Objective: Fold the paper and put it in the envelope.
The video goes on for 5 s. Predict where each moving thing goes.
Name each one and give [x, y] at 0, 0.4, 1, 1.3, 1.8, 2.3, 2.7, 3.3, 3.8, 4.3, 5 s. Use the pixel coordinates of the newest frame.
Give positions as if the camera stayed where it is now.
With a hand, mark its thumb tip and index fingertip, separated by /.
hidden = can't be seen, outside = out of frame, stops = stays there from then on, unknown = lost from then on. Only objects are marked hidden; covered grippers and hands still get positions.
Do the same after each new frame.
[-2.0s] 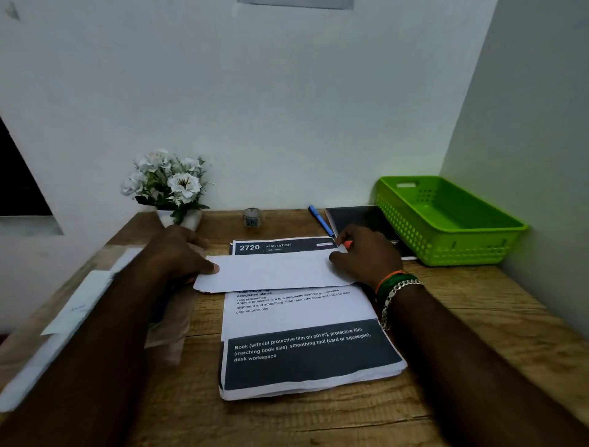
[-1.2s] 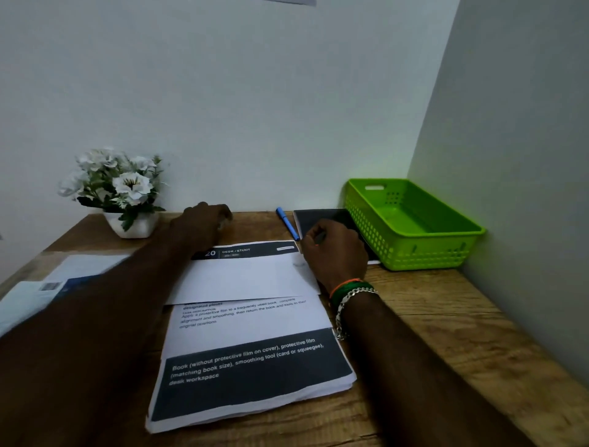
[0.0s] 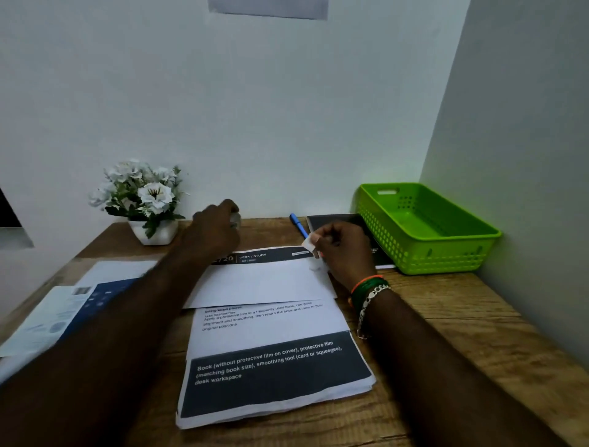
white envelope: [253, 284] [253, 284] [242, 302] [234, 305] stops
small roll of stamps: [235, 220] [226, 226] [213, 235] stops
postage stamp: [309, 242] [312, 248] [311, 269] [306, 280] [305, 281] [305, 283] [305, 282] [306, 283] [305, 283] hidden hidden
left hand: [236, 231]/[237, 216] [253, 243]/[245, 210] [275, 311]/[268, 277] [285, 300]/[282, 266] [305, 306]/[300, 273] [306, 307]/[298, 270] [305, 308]/[299, 270] [305, 306]/[300, 268] [305, 307]/[302, 274] [305, 306]/[299, 273] [305, 306]/[297, 270]
right hand: [312, 236]/[314, 241] [313, 241]/[314, 245] [311, 259]/[313, 264] [307, 270]/[310, 275] [304, 276]/[304, 277] [303, 278]/[304, 278] [304, 279]/[305, 278] [325, 249]/[324, 256] [306, 282]/[305, 278] [305, 268]/[310, 271] [303, 273]/[309, 275]

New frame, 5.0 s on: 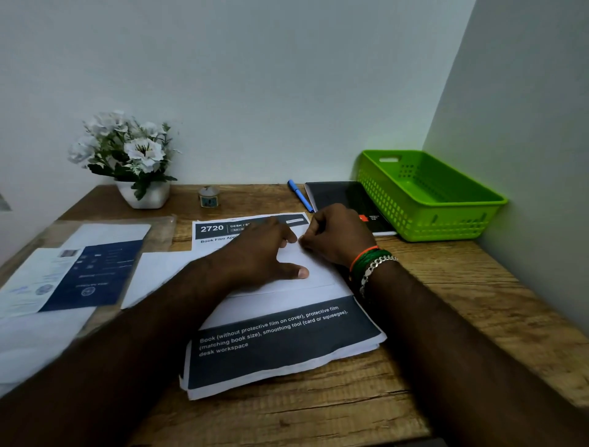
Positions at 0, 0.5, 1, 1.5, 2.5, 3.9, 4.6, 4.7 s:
right hand: [305, 238]/[310, 241] [306, 251]/[316, 250] [304, 253]/[311, 253] [305, 246]/[306, 249] [324, 229]/[314, 234] [305, 249]/[301, 253] [305, 245]/[302, 249] [305, 244]/[303, 248]

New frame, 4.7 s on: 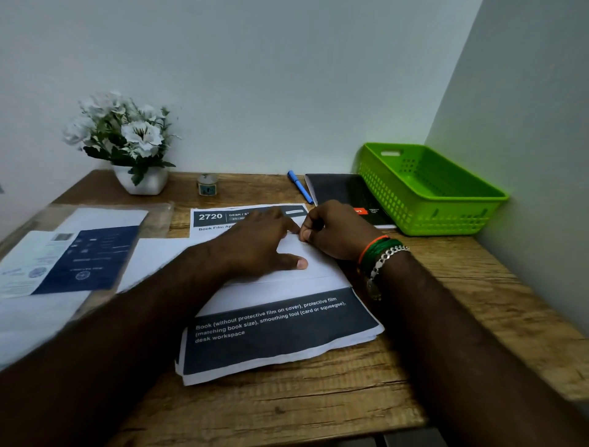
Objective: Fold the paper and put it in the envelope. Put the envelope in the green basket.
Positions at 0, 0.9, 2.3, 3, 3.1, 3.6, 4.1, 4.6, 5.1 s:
white envelope: [228, 253] [229, 254] [527, 160] [469, 184] [466, 178] [450, 189] stops
postage stamp: hidden [308, 237] outside hidden hidden hidden hidden hidden hidden
printed paper sheet numbered 2720: [268, 283] [268, 283] [268, 283] [268, 283] [268, 283] [268, 283] [271, 272] [264, 270] [259, 267]
left hand: [307, 263]/[302, 228] [307, 261]/[286, 228] [407, 149]/[397, 133] [428, 201]/[427, 197] [430, 199]/[429, 196] [416, 217]/[422, 184] [244, 217]/[221, 182] [232, 255]/[215, 214] [233, 255]/[212, 187]
right hand: [304, 234]/[302, 238] [306, 227]/[308, 231] outside/[586, 204] [505, 202]/[528, 179] [490, 211]/[505, 182] [472, 215]/[474, 192] [302, 231]/[300, 216] [286, 224]/[292, 200] [294, 230]/[295, 196]

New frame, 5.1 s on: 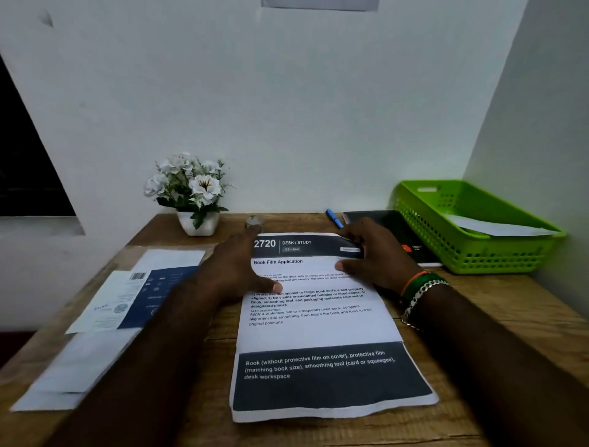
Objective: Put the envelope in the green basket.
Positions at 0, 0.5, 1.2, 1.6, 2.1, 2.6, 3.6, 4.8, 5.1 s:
printed paper sheet numbered 2720: [315, 307] [319, 310] [317, 316] [321, 315] [315, 314] [315, 314] [312, 314] [308, 285] [311, 283]
left hand: [284, 293]/[262, 228] [300, 249]/[289, 254] [296, 281]/[294, 267] [332, 293]/[318, 264] [315, 279]/[286, 264] [320, 282]/[280, 250] [309, 245]/[298, 248] [288, 252]/[280, 252] [295, 275]/[291, 266]
right hand: [339, 267]/[338, 235] [348, 277]/[338, 265] [346, 266]/[348, 270] [342, 267]/[342, 272] [344, 272]/[344, 271] [342, 274]/[344, 269] [321, 254]/[324, 254] [364, 252]/[362, 250] [351, 275]/[349, 269]

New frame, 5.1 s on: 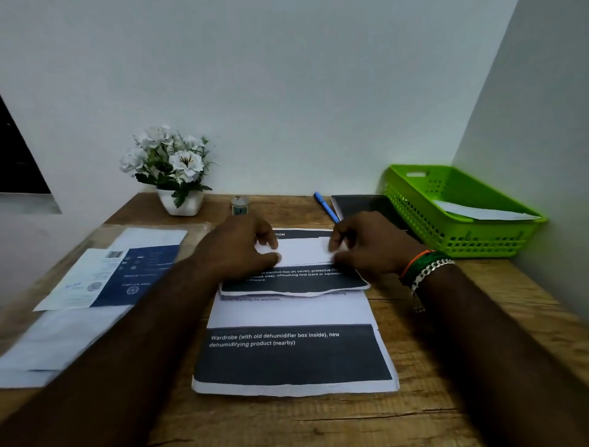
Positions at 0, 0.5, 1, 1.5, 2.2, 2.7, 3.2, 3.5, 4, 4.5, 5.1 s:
printed paper sheet numbered 2720: [294, 264] [294, 265] [301, 265] [295, 265] [293, 267] [299, 270] [292, 262] [289, 247] [295, 250] stops
left hand: [279, 256]/[274, 247] [277, 257]/[270, 241] [298, 257]/[290, 240] [291, 257]/[269, 239] [289, 253]/[270, 236] [279, 226]/[270, 236] [265, 222]/[260, 226] [260, 208]/[256, 210] [280, 221]/[266, 236] [284, 257]/[280, 248] [285, 255]/[278, 239]
right hand: [335, 257]/[333, 251] [317, 250]/[323, 252] [316, 254]/[323, 255] [317, 255]/[315, 245] [311, 243]/[311, 232] [314, 233]/[316, 236] [330, 226]/[333, 229] [339, 217]/[344, 217] [344, 247]/[348, 243] [299, 269]/[294, 239] [314, 255]/[318, 244]

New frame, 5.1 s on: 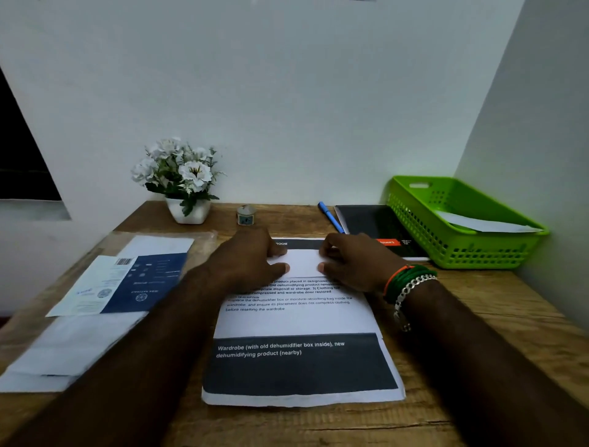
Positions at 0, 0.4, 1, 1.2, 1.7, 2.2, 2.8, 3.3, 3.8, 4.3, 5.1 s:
printed paper sheet numbered 2720: [298, 263] [307, 262] [299, 262] [299, 261] [301, 261] [309, 256] [300, 250] [294, 267] [294, 268] [246, 286] [262, 290]
left hand: [290, 264]/[283, 249] [308, 266]/[291, 258] [305, 268]/[278, 252] [304, 269]/[284, 247] [301, 229]/[294, 231] [279, 225]/[270, 233] [266, 225]/[265, 232] [266, 252]/[259, 253] [269, 257]/[265, 256] [83, 323]/[86, 317] [20, 383]/[58, 332]
right hand: [319, 264]/[323, 254] [318, 267]/[321, 254] [318, 271]/[325, 256] [318, 271]/[322, 248] [315, 245]/[322, 247] [331, 237]/[336, 242] [340, 231]/[342, 239] [342, 257]/[344, 251] [326, 266]/[324, 267] [239, 315]/[239, 312] [107, 363]/[89, 349]

